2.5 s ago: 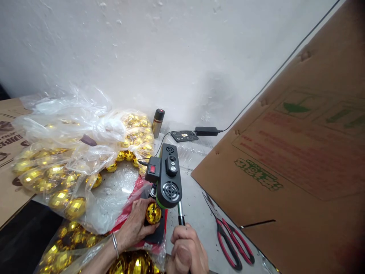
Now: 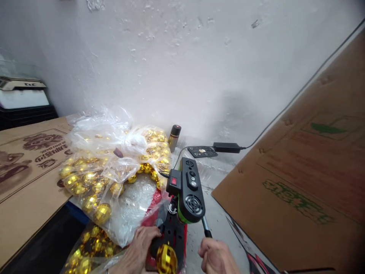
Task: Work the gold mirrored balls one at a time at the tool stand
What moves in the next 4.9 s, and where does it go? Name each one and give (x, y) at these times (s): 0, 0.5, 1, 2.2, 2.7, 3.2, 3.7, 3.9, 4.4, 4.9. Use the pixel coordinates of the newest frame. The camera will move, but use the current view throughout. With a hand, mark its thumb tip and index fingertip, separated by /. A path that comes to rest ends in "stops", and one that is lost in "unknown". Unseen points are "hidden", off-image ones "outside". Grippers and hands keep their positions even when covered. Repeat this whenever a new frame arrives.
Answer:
gold mirrored ball: hidden hidden (151, 211) (167, 232) (170, 233) (171, 234) (171, 234) (172, 233) (172, 232) (173, 231)

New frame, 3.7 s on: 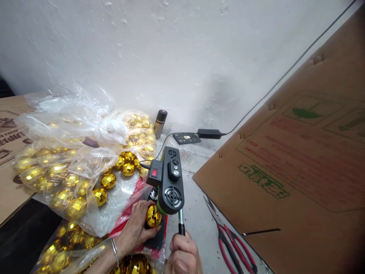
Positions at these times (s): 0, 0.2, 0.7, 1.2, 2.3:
drill press lever with black grip: (182, 229) (182, 229) (182, 228) (183, 225) (195, 223)
left hand: (155, 225)/(155, 209) (156, 225)/(155, 208) (156, 225)/(156, 206) (157, 224)/(157, 207) outside
right hand: (181, 251)/(167, 264) (182, 251)/(166, 261) (186, 258)/(167, 262) (180, 254)/(165, 259) outside

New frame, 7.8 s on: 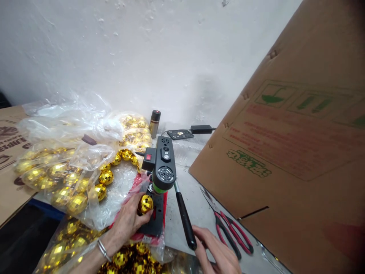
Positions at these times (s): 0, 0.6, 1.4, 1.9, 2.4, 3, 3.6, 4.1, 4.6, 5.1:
drill press lever with black grip: (184, 213) (184, 213) (177, 206) (175, 205) (173, 207) (179, 207) (180, 214) (181, 215) (182, 216) (177, 208)
gold mirrored ball: (146, 204) (152, 208) (154, 209) (154, 208) (155, 205) (138, 243) hidden hidden hidden hidden
gold mirrored ball: (99, 193) (99, 193) (99, 193) (99, 193) (99, 193) (99, 193) (125, 194) (147, 204) (153, 206) (153, 207)
left hand: (148, 211)/(148, 196) (154, 215)/(153, 201) (156, 218)/(155, 205) (156, 217)/(155, 203) (157, 215)/(156, 199) (130, 214)/(127, 192) (128, 192)/(129, 185) (150, 211)/(150, 194) (157, 212)/(154, 198) (157, 214)/(155, 201)
right hand: (195, 241)/(185, 230) (169, 232)/(174, 202) (177, 217)/(166, 233) (176, 218)/(164, 232) (170, 222)/(162, 231) (175, 205)/(169, 227) (176, 207)/(168, 227) (176, 205)/(169, 225) (177, 208)/(169, 226) (176, 216)/(164, 231)

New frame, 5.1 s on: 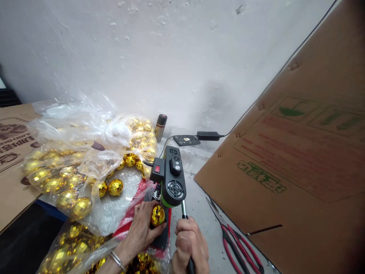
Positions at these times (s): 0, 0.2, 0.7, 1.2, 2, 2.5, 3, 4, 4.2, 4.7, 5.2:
drill press lever with black grip: (186, 223) (185, 221) (185, 223) (184, 229) (188, 227) (196, 225) (197, 230) (186, 223) stops
gold mirrored ball: (157, 215) (157, 216) (157, 215) (158, 213) (134, 249) hidden hidden hidden hidden hidden hidden
gold mirrored ball: (116, 187) (116, 187) (116, 187) (116, 187) (110, 192) (136, 201) (151, 214) (157, 216) stops
left hand: (161, 222)/(159, 208) (161, 223)/(159, 207) (160, 221)/(159, 205) (160, 219)/(160, 202) (124, 193)/(124, 184) (142, 195)/(140, 187) (154, 218)/(152, 202) (159, 225)/(159, 205) stops
right hand: (186, 233)/(173, 248) (186, 232)/(172, 248) (184, 236)/(172, 246) (182, 231)/(172, 238) (184, 219)/(177, 238) (192, 208)/(186, 234) (191, 213)/(185, 238) (185, 229)/(176, 248) (186, 231)/(174, 249) (186, 234)/(173, 248) (186, 235)/(173, 247)

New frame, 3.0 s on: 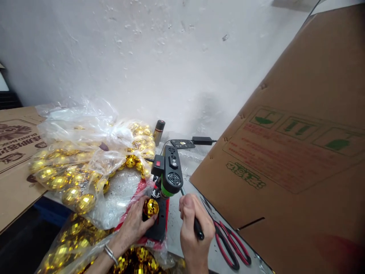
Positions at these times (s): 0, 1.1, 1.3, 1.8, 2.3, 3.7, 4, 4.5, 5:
drill press lever with black grip: (190, 212) (182, 210) (182, 211) (181, 209) (180, 211) (185, 213) (187, 215) (187, 217) (192, 213)
gold mirrored ball: (103, 186) (103, 186) (103, 186) (103, 186) (103, 186) (105, 182) (142, 200) (148, 202) (155, 211)
left hand: (153, 215)/(151, 201) (157, 222)/(157, 204) (157, 223)/(158, 205) (157, 224)/(157, 206) (157, 221)/(158, 204) (110, 188)/(114, 183) (143, 195)/(144, 191) (148, 205)/(146, 191) (156, 219)/(154, 203)
right hand: (186, 198)/(181, 219) (181, 214)/(173, 230) (182, 217)/(172, 232) (182, 218)/(171, 232) (182, 219)/(171, 232) (181, 206)/(176, 220) (183, 206)/(177, 221) (181, 208)/(174, 221) (185, 196)/(183, 219)

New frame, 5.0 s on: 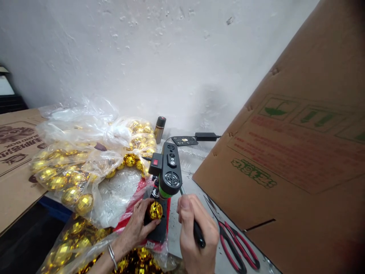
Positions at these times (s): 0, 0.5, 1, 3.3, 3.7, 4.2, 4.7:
drill press lever with black grip: (190, 217) (182, 219) (180, 216) (182, 214) (189, 215) (189, 220) (188, 221)
gold mirrored ball: hidden hidden hidden hidden (136, 194) (151, 207) (156, 210)
right hand: (183, 198)/(181, 223) (179, 219)/(170, 233) (180, 222)/(167, 234) (179, 209)/(171, 225) (183, 199)/(179, 222) (182, 204)/(175, 222) (182, 207)/(174, 223)

